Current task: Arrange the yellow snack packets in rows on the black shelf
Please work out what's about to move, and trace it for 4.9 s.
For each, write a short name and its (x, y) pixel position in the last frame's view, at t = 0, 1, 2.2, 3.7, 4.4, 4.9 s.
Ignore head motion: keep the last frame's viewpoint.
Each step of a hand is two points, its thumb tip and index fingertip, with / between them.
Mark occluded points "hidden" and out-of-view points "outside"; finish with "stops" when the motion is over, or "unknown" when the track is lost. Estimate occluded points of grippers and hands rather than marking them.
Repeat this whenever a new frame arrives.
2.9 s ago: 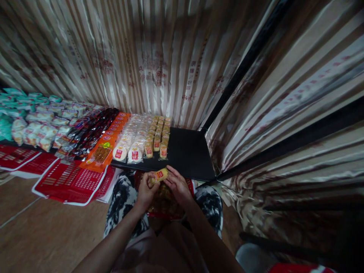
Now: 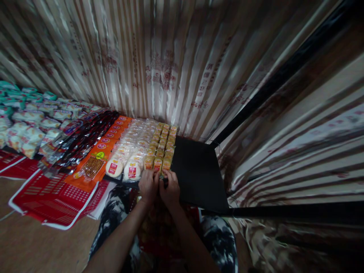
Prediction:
left hand: (157, 173)/(157, 173) (158, 173)/(161, 169) stops
right hand: (163, 179)/(162, 171) (173, 174)/(175, 168) (173, 153)/(173, 147) (179, 135)/(176, 133) (178, 130)/(173, 129) unknown

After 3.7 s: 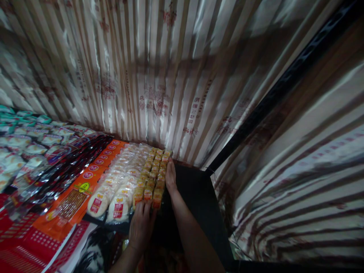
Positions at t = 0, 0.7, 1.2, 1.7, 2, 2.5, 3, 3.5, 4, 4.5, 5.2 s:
yellow snack packet with red label: (148, 196) (148, 194) (148, 195) (147, 196) (148, 198) (146, 203) (148, 199) (148, 195) (148, 195) (148, 198) (147, 192)
left hand: (153, 208)/(152, 202) (153, 208)/(153, 201) (154, 208)/(153, 202) (153, 209)/(152, 201) (152, 209)/(152, 202) (145, 214)/(145, 200) (150, 214)/(147, 198) (150, 210)/(148, 195) (150, 210)/(148, 194) (150, 211)/(148, 195) (147, 212)/(148, 198)

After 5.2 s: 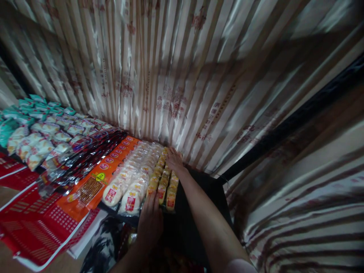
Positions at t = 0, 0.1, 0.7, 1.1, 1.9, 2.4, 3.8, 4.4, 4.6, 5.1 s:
left hand: (158, 210)/(160, 196) (157, 210)/(159, 196) (158, 205)/(160, 191) (157, 206)/(160, 192) (161, 211)/(166, 196) (163, 206)/(167, 192) (167, 210)/(174, 204) (167, 211)/(174, 202) stops
right hand: (167, 155)/(166, 149) (165, 154)/(164, 149) (166, 154)/(163, 151) (169, 152)/(168, 147) (175, 154)/(174, 149) (175, 155)/(172, 152) (181, 161)/(181, 158) (181, 163)/(178, 159) (183, 160)/(181, 156) unknown

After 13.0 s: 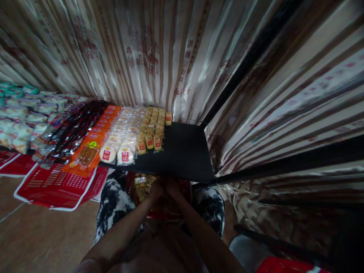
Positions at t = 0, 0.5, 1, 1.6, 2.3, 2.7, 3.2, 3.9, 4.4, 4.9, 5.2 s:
yellow snack packet with red label: hidden hidden hidden (167, 174) (173, 129) (170, 121) stops
right hand: (168, 182)/(163, 180) (166, 180)/(163, 178) (165, 198)/(162, 195) (170, 179)/(168, 175) (174, 135)/(174, 135) (173, 127)/(173, 125) (173, 129)/(172, 127) (173, 163)/(169, 158) (181, 192)/(177, 189) (181, 188)/(176, 185) (179, 190)/(174, 185)

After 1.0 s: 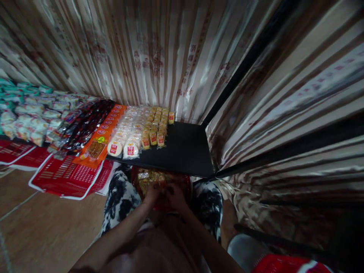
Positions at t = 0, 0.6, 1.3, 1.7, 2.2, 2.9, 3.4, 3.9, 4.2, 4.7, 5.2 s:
yellow snack packet with red label: hidden (170, 166) (176, 127) (173, 120) stops
yellow snack packet with red label: hidden hidden hidden hidden hidden hidden hidden hidden hidden (170, 171) (174, 144)
right hand: (167, 191)/(164, 188) (172, 171)/(171, 169) (176, 133)/(177, 132) (176, 125)/(176, 124) (175, 128)/(174, 125) (175, 157)/(171, 153) (182, 186)/(178, 184) (182, 183)/(178, 180) (180, 184)/(175, 179) (175, 177)/(171, 170) (177, 148)/(177, 144)

